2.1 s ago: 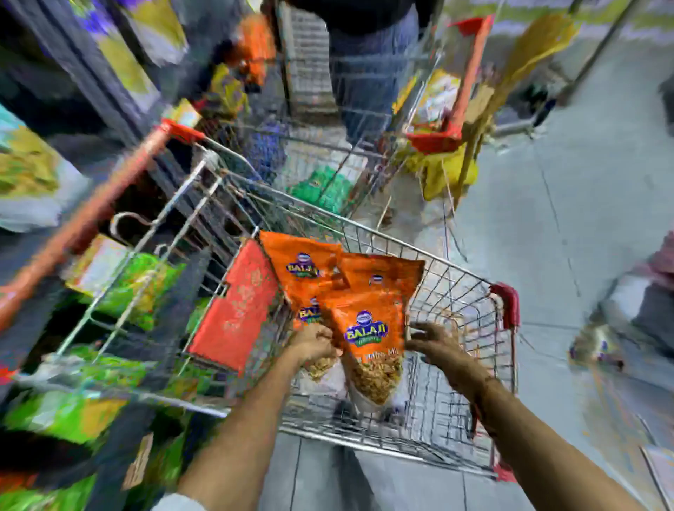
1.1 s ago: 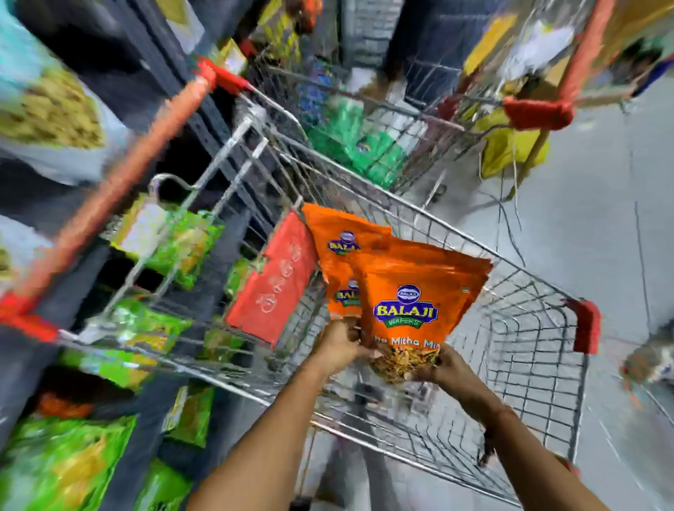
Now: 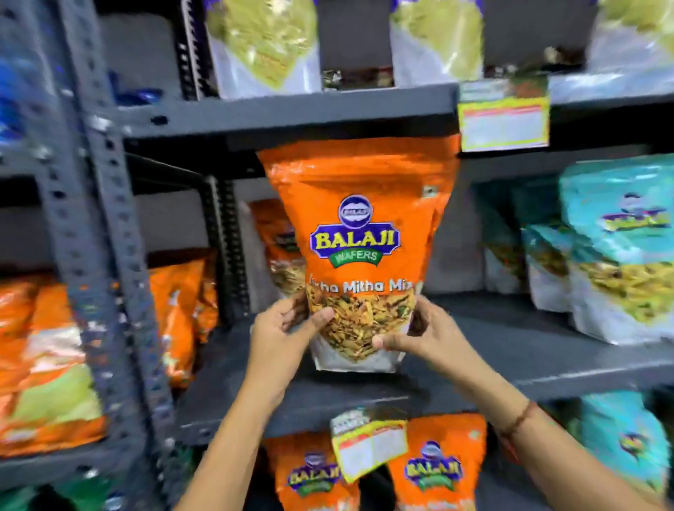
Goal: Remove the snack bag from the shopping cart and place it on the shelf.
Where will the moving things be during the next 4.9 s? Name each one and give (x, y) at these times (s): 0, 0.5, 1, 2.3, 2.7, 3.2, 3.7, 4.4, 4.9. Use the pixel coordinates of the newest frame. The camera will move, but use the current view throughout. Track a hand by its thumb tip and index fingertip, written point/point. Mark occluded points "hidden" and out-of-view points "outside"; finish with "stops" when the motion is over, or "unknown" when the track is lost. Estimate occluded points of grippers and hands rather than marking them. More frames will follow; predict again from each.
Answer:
orange Balaji snack bag: (358, 255) (275, 267) (282, 265) hidden hidden hidden hidden (288, 268) (288, 268)
orange Balaji snack bag: outside outside outside outside outside outside outside outside (451, 246)
left hand: (324, 312)/(321, 294) (262, 294)/(263, 295) (270, 289)/(265, 290) outside outside outside outside outside (436, 275)/(424, 259)
right hand: (367, 341)/(374, 303) (293, 316)/(298, 292) (295, 312)/(300, 292) outside unknown

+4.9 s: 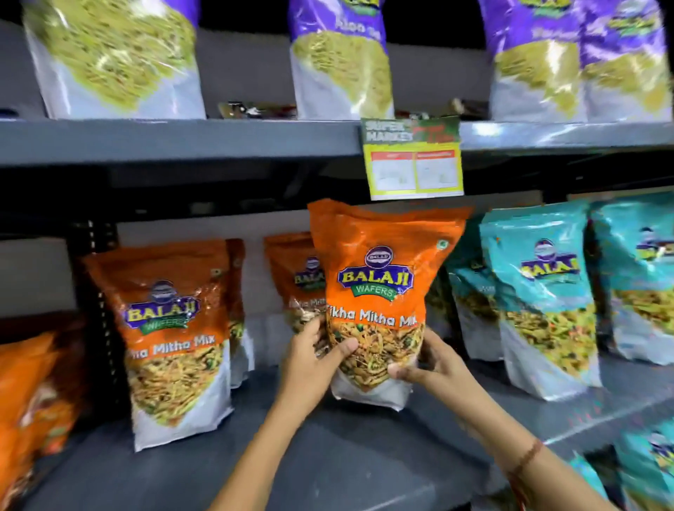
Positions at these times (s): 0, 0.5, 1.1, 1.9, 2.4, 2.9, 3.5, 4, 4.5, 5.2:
orange Balaji snack bag: (376, 303) (336, 311) (344, 314) stops
orange Balaji snack bag: hidden hidden hidden hidden hidden hidden hidden outside (318, 319) (262, 351)
left hand: (359, 341)/(347, 320) (333, 337)/(312, 331) (349, 324)/(322, 301) unknown
right hand: (388, 372)/(393, 330) (357, 361)/(354, 335) (389, 336)/(410, 304) unknown

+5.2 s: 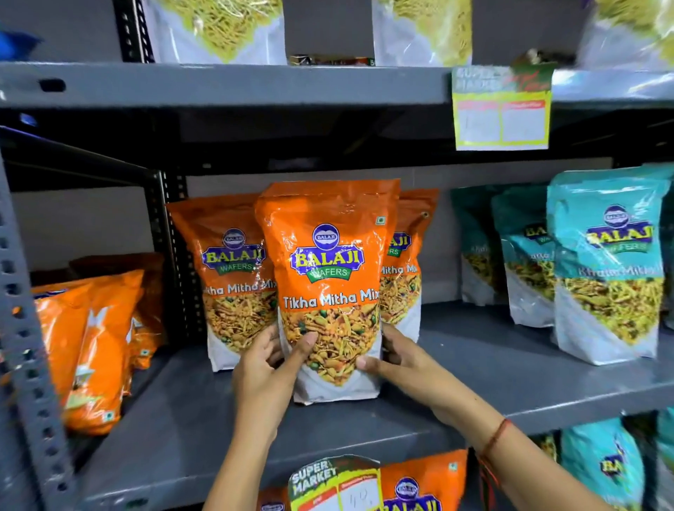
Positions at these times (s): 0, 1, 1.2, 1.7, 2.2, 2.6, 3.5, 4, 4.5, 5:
orange Balaji snack bag: outside outside outside outside outside outside outside (566, 262) (502, 283) (496, 284)
left hand: (318, 336)/(305, 323) outside outside outside outside outside outside (560, 304)/(540, 301) (501, 302)/(484, 308) (503, 317)/(474, 303)
right hand: (356, 360)/(356, 319) outside outside outside outside outside outside (616, 360)/(628, 313) (550, 341)/(548, 314) (548, 336)/(559, 301)

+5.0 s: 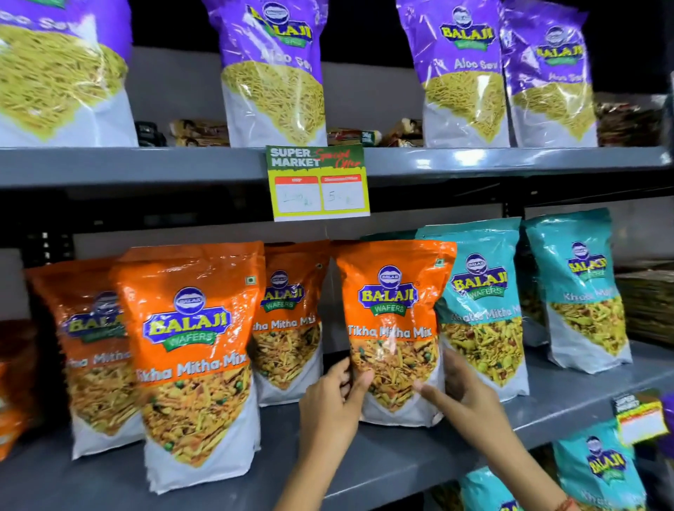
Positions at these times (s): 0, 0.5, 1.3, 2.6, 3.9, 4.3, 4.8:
orange Balaji snack bag: (93, 356) (93, 356) (117, 347) (108, 347) hidden hidden hidden
orange Balaji snack bag: (194, 363) (194, 363) (194, 363) (194, 363) (91, 374) (91, 384) (76, 389)
left hand: (373, 371)/(356, 355) (33, 343)/(23, 319) (60, 399)/(86, 392) (46, 404)/(63, 388) outside/(58, 443) outside/(58, 452) (28, 472)/outside
right hand: (413, 388)/(426, 350) (165, 386)/(210, 323) (79, 428)/(94, 405) (16, 465)/(106, 384) outside/(135, 417) outside/(132, 422) outside/(170, 396)

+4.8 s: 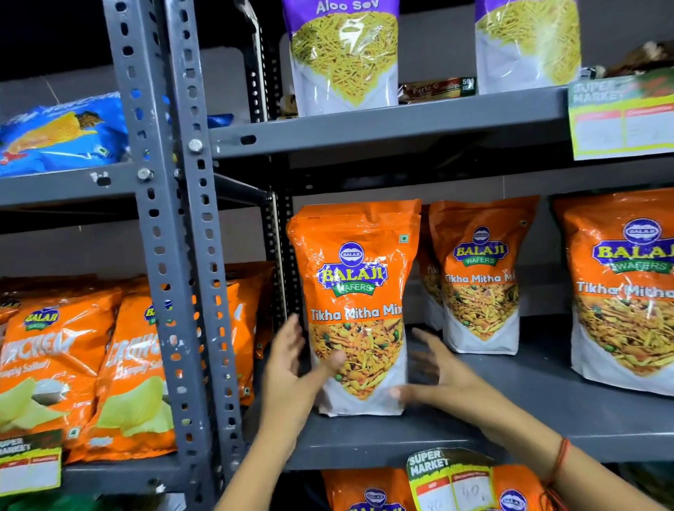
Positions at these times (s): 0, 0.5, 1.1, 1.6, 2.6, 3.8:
orange Balaji snack bag: (629, 290) (629, 290) (629, 290) (629, 290) (629, 290) (497, 301)
left hand: (351, 358)/(303, 315) (492, 313)/(460, 279) (492, 328)/(454, 316) (489, 335)/(448, 321) (603, 325)/(565, 304) (550, 345)/(493, 321)
right hand: (391, 399)/(406, 327) (493, 327)/(522, 291) (488, 345)/(499, 307) (487, 353)/(491, 312) (653, 315)/outside (552, 382)/(546, 336)

